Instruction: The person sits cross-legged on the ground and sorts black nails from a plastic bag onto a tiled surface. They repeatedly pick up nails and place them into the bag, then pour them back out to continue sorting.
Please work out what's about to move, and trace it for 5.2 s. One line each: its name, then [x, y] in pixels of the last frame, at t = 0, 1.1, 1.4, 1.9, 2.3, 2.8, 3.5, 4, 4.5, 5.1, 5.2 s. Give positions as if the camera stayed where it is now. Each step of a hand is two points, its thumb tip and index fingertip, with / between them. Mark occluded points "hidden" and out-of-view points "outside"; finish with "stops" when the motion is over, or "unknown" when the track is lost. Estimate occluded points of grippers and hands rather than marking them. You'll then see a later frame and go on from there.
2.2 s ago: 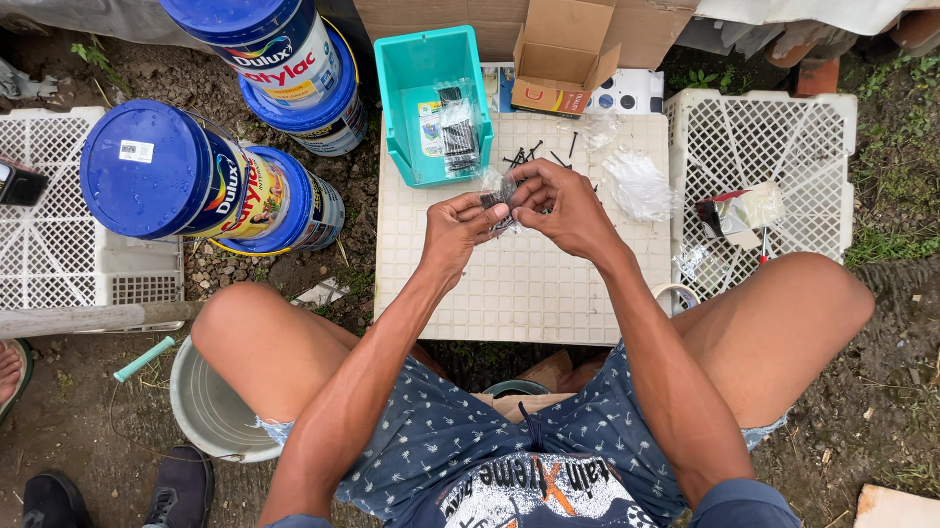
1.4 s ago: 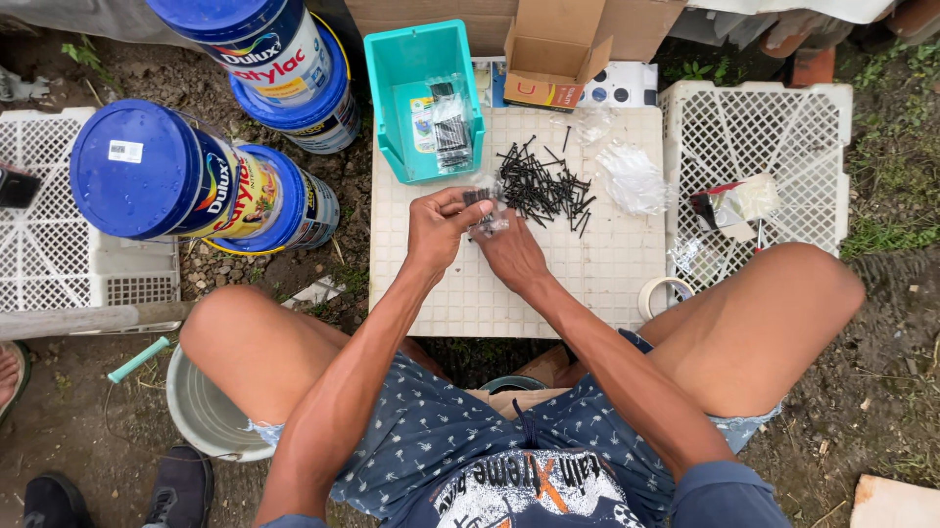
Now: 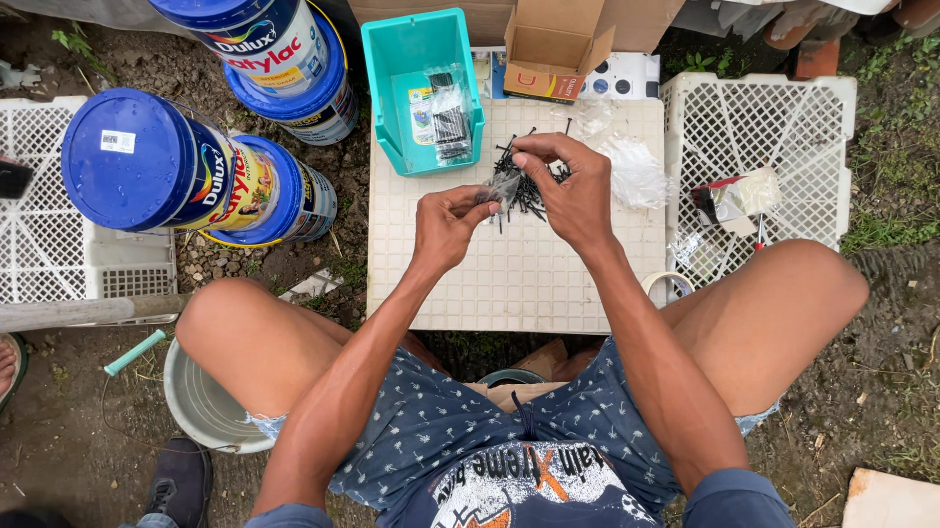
right hand: [515, 151]/[511, 142] [499, 173]/[498, 153] [498, 176]/[500, 173] [503, 170]/[502, 175] [499, 175]/[499, 186] [494, 190]/[500, 148] [500, 184]/[500, 176] [509, 186]/[507, 179] stops

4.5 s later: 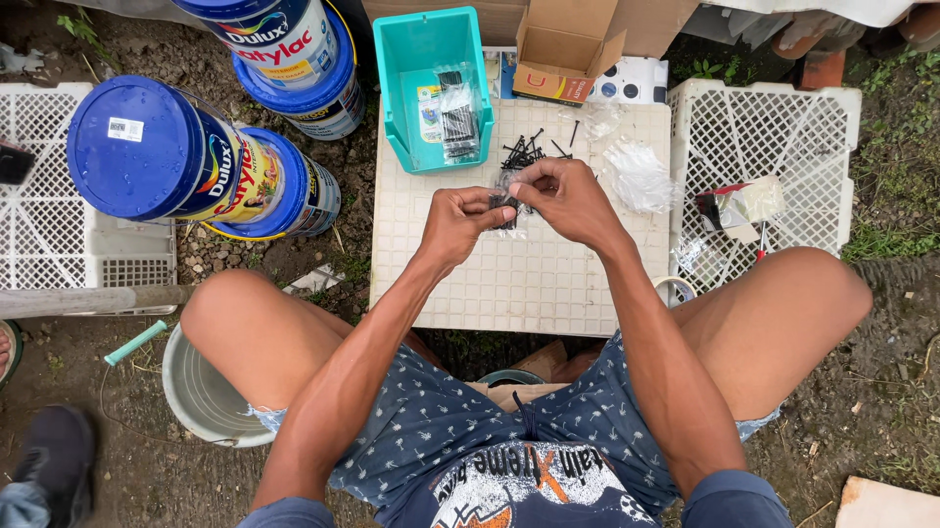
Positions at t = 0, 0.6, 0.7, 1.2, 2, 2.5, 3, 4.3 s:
small clear bag of black screws: [505, 204] [505, 201] [507, 201] [512, 199] [514, 189] [510, 185] [511, 189] [514, 194]
right hand: [516, 192]/[513, 185] [513, 194]/[512, 187] [513, 191]/[514, 185] [510, 191]/[515, 185] [539, 218]/[546, 204] [552, 217]/[552, 218] [554, 145]/[534, 142] [525, 160]/[537, 157]

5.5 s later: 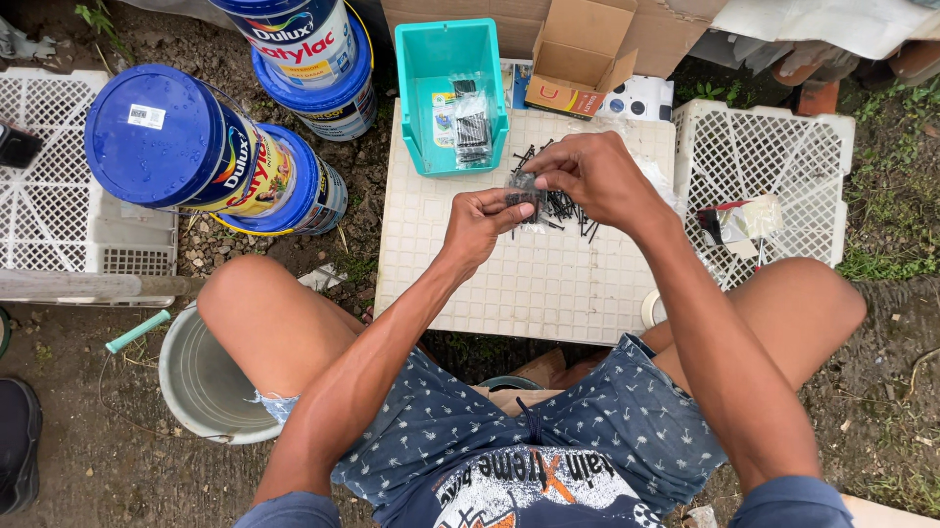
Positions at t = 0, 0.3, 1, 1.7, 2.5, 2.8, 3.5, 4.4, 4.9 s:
right hand: [539, 182]/[530, 170] [537, 173]/[528, 157] [536, 175]/[533, 167] [534, 185]/[532, 178] [538, 189]/[538, 196] [534, 187]/[538, 194] [540, 169]/[544, 142] [569, 231]/[570, 216] [562, 162]/[554, 144]

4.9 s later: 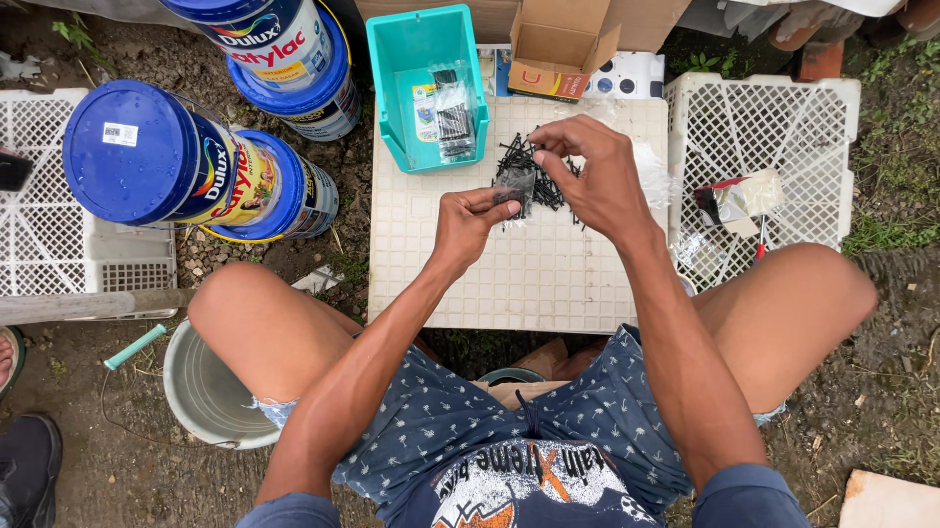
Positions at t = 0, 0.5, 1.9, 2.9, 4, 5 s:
right hand: [539, 153]/[528, 136] [529, 162]/[523, 155] [513, 186]/[505, 170] [514, 185]/[514, 172] [526, 177]/[531, 178] [508, 200]/[520, 188]

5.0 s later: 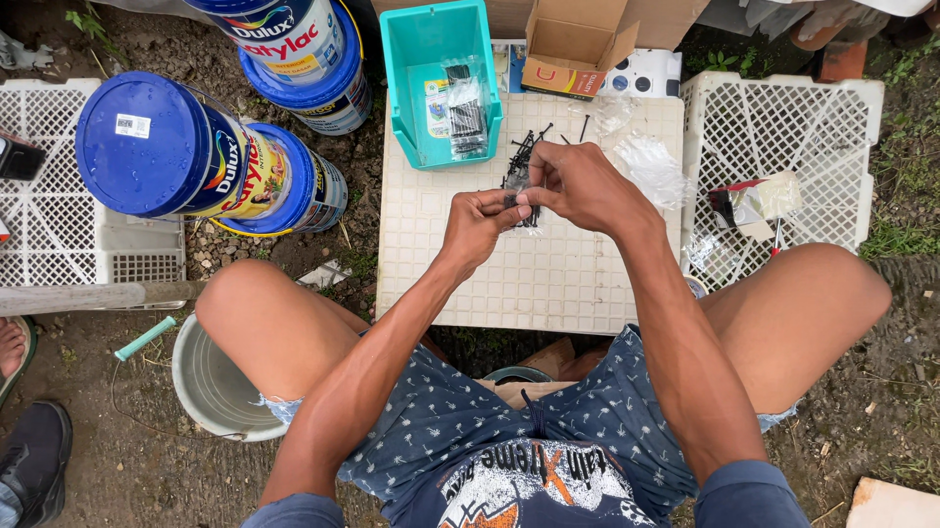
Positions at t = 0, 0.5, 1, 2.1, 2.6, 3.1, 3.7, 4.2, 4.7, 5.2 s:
small clear bag of black screws: [521, 202] [521, 205] [517, 198] [518, 200] [513, 195] [507, 198] [474, 118] [471, 110] stops
left hand: [532, 209]/[528, 195] [530, 212]/[526, 194] [525, 201]/[521, 187] [525, 207]/[522, 191] [521, 199]/[516, 185] [510, 202]/[506, 192] [476, 120]/[467, 120] [460, 114]/[458, 119] [459, 118]/[455, 127] [449, 117]/[443, 115]
right hand: [522, 200]/[534, 188] [513, 191]/[534, 194] [521, 176]/[525, 155] [536, 187]/[535, 154] [514, 181]/[520, 160] [506, 182]/[510, 173] [485, 98]/[488, 95] [469, 92]/[476, 88] [474, 99]/[482, 95] [487, 72]/[493, 50]

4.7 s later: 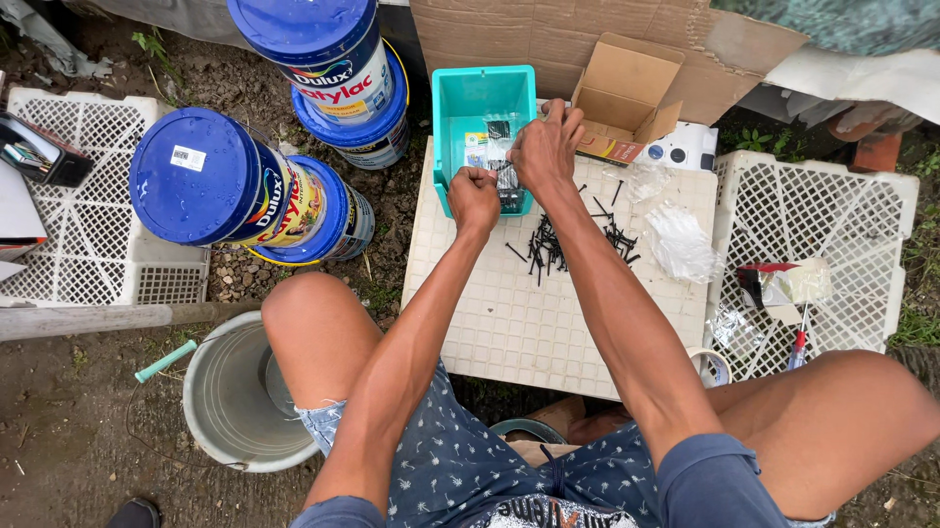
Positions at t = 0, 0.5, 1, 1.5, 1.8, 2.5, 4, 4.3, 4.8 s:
stack of empty clear plastic bags: [681, 242] [681, 242] [681, 242] [681, 242] [681, 242] [677, 236] [630, 266] [669, 251] [683, 255]
left hand: [494, 171]/[489, 178] [484, 169]/[478, 165] [521, 259]/[521, 245] [549, 305]/[552, 305] [549, 306]/[552, 306] [551, 299]/[555, 296] [560, 277]/[556, 271] [564, 280]/[559, 269] [564, 282]/[559, 277]
right hand: [511, 155]/[519, 152] [528, 134]/[536, 115] [596, 278]/[594, 240] [582, 321]/[578, 283] [634, 275]/[623, 262] [673, 249]/[673, 242] [647, 259]/[638, 242] [652, 244]/[678, 224] [568, 286]/[579, 262]

